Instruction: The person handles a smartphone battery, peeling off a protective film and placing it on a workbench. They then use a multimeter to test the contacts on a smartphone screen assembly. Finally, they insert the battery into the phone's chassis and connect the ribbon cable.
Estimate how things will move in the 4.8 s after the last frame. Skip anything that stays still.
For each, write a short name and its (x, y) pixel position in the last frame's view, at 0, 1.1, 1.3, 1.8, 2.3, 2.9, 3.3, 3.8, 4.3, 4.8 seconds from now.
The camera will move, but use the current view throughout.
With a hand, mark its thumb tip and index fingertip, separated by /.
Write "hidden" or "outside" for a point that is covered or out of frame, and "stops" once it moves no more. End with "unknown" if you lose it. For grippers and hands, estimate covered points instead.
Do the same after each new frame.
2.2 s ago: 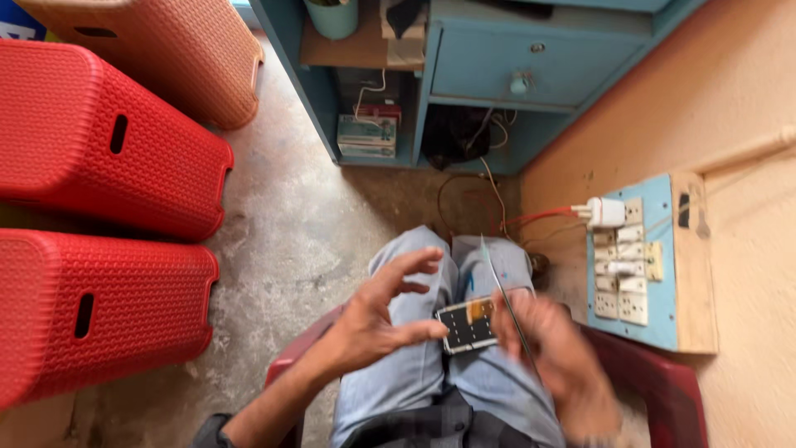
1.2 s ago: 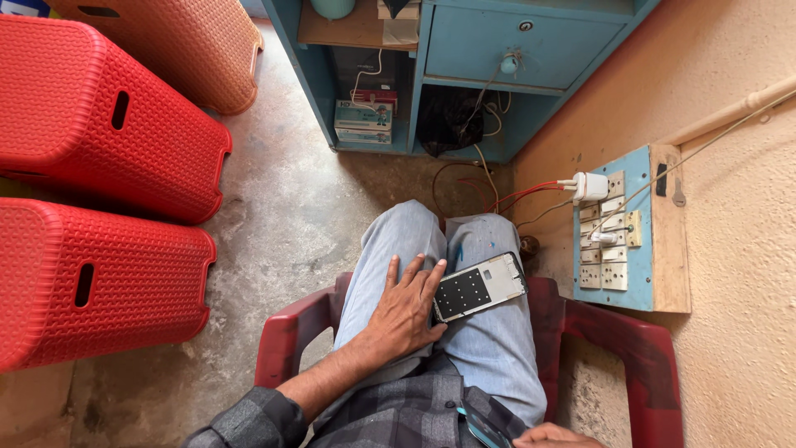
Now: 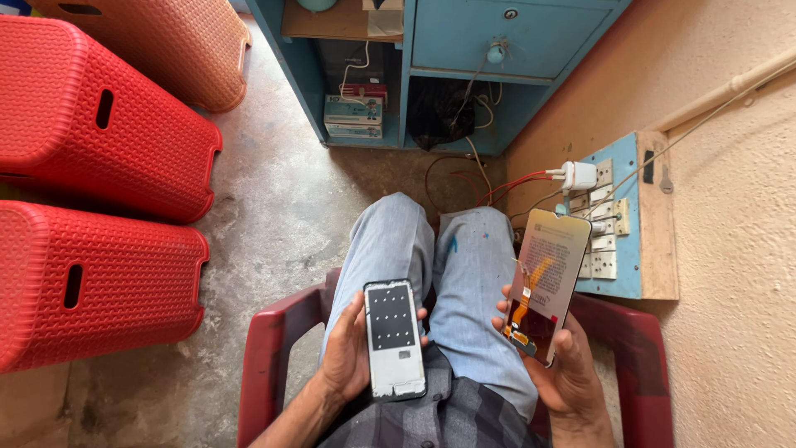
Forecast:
smartphone chassis: (393, 339) (416, 259) (417, 255) (405, 252) (410, 278) (405, 259) (412, 263) (423, 263) (441, 272) (453, 272)
phone screen assembly with orange ribbon cable: (545, 285) (523, 263) (489, 262) (479, 290) (556, 294) (466, 293) (460, 298) (459, 283) (460, 279) (458, 274)
left hand: (359, 288)/(408, 290) (405, 273)/(416, 229) (416, 281)/(414, 228) (407, 282)/(401, 227) (399, 301)/(408, 237) (426, 296)/(393, 233) (432, 294)/(406, 246) (413, 290)/(412, 243) (394, 293)/(398, 215) (423, 319)/(407, 214)
right hand: (567, 333)/(524, 283) (546, 309)/(513, 265) (491, 320)/(503, 263) (483, 335)/(501, 272) (546, 344)/(539, 299) (463, 363)/(510, 283) (460, 370)/(501, 286) (455, 357)/(491, 278) (459, 350)/(488, 272) (455, 349)/(495, 269)

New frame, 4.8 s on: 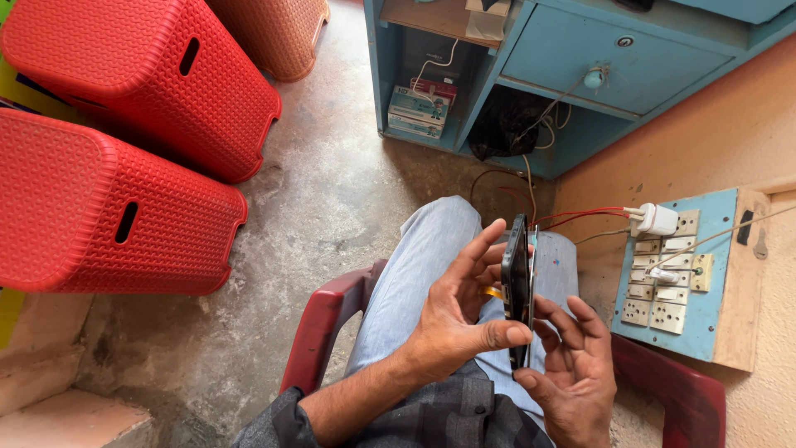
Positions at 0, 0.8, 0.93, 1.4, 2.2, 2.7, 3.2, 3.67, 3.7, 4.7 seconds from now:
smartphone chassis: (514, 291) (493, 304) (491, 304) hidden hidden hidden hidden hidden hidden hidden
phone screen assembly with orange ribbon cable: (531, 296) (517, 305) (515, 307) (510, 317) (499, 320) (495, 313) (494, 317) (494, 319) (494, 319) (494, 299)
left hand: (520, 338)/(500, 223) (499, 360)/(510, 237) (493, 362)/(512, 242) (491, 369)/(527, 261) (459, 346)/(522, 258) (456, 285)/(481, 242) (459, 264)/(467, 244) (463, 269)/(467, 235) (463, 269)/(467, 235) (447, 248)/(452, 237)
right hand: (519, 374)/(570, 299) (501, 380)/(557, 319) (497, 380)/(541, 326) (490, 387)/(523, 336) (535, 380)/(563, 327) (525, 371)/(513, 349) (525, 373)/(513, 353) (523, 375)/(513, 354) (524, 375)/(513, 354) (528, 369)/(521, 339)

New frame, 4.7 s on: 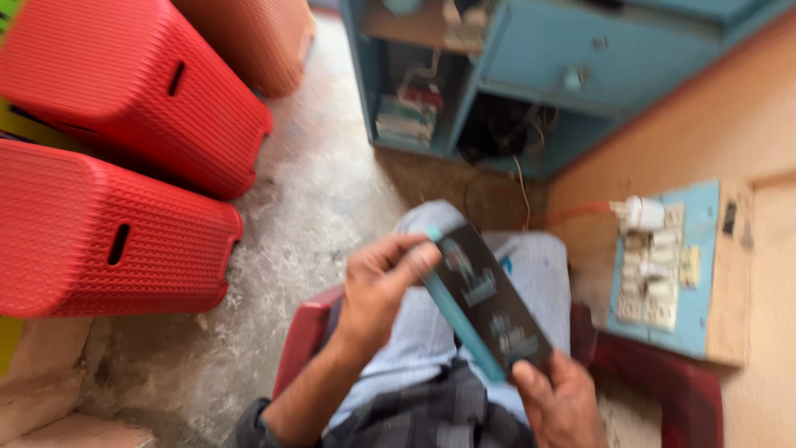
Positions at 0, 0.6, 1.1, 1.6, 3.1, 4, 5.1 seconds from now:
smartphone chassis: hidden hidden hidden hidden (504, 290) (494, 270) (505, 293)
phone screen assembly with orange ribbon cable: (483, 302) (473, 309) (483, 337) (493, 338) (502, 309) hidden hidden
left hand: (430, 254)/(436, 242) (409, 277)/(411, 265) (429, 325)/(432, 295) (437, 314)/(438, 301) (440, 302)/(437, 283) (484, 276)/(479, 228) (475, 308)/(471, 286)
right hand: (521, 371)/(515, 341) (524, 361)/(506, 346) (539, 358)/(528, 344) (551, 349)/(537, 341) (538, 334)/(539, 320) (544, 321)/(534, 302) (561, 292)/(552, 275)

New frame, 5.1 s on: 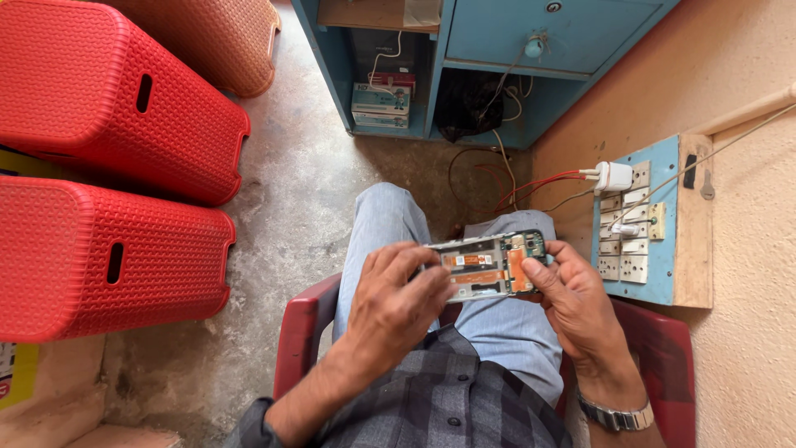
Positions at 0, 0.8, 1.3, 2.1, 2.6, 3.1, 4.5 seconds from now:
smartphone chassis: (479, 268) (485, 264) (475, 279) (473, 289) (473, 290) (473, 290) (459, 305)
left hand: (450, 285)/(442, 265) (459, 312)/(465, 296) (455, 277)/(458, 252) (460, 291)/(459, 272) (460, 293)/(458, 278) stops
right hand: (534, 260)/(526, 245) (548, 265)/(544, 248) (520, 281)/(513, 262) (499, 286)/(496, 276) (498, 287)/(494, 279) (495, 290)/(493, 281) (482, 289)/(482, 287)

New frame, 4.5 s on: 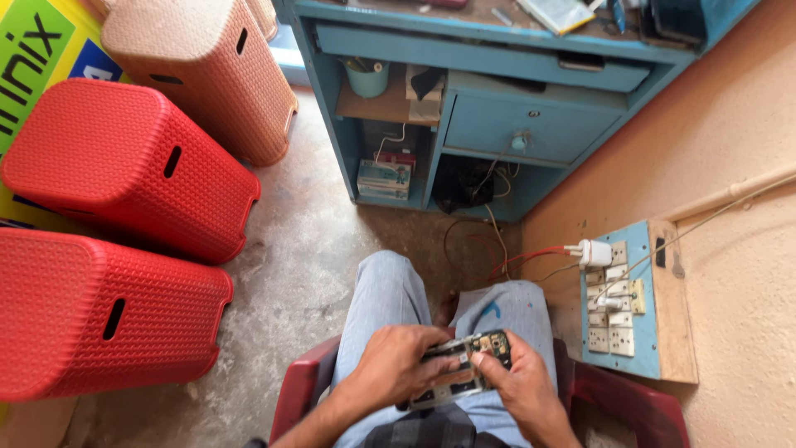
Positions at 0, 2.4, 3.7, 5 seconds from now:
smartphone chassis: (454, 371) (402, 306) (424, 288) (432, 299)
grey and yellow phone battery: (555, 10) hidden (410, 300) (421, 311)
left hand: (453, 362)/(447, 343) (394, 291)/(401, 296) (411, 293)/(420, 278) (414, 300)/(425, 287)

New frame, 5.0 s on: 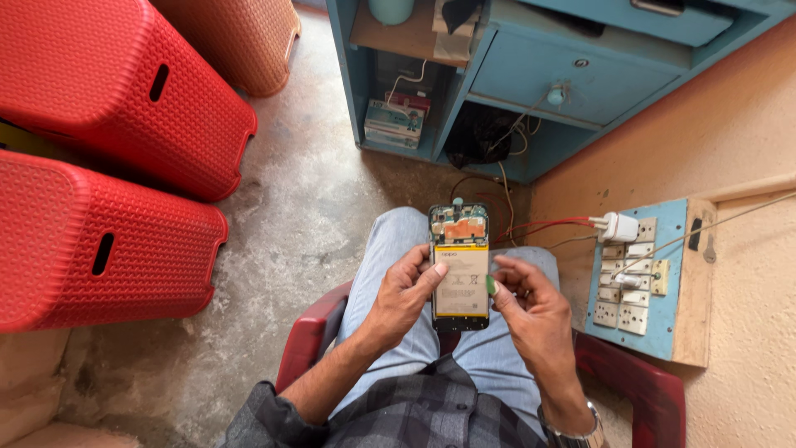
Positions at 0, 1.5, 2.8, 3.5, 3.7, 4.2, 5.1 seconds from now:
smartphone chassis: (460, 266) (466, 267) (462, 267) (448, 270) (442, 272) (439, 272) (445, 277)
grey and yellow phone battery: (461, 281) (465, 285) (462, 287) (445, 290) (436, 293) (434, 292) (445, 292)
left hand: (442, 265)/(452, 252) (443, 269)/(459, 247) (445, 277)/(452, 246) (462, 286)/(444, 248) (461, 284)/(441, 256) (458, 276)/(439, 260) (445, 272)/(442, 267)
right hand: (491, 285)/(497, 259) (485, 284)/(495, 268) (494, 294)/(492, 267) (474, 305)/(470, 289) (461, 314)/(460, 290) (458, 301)/(470, 283) (467, 305)/(468, 282)

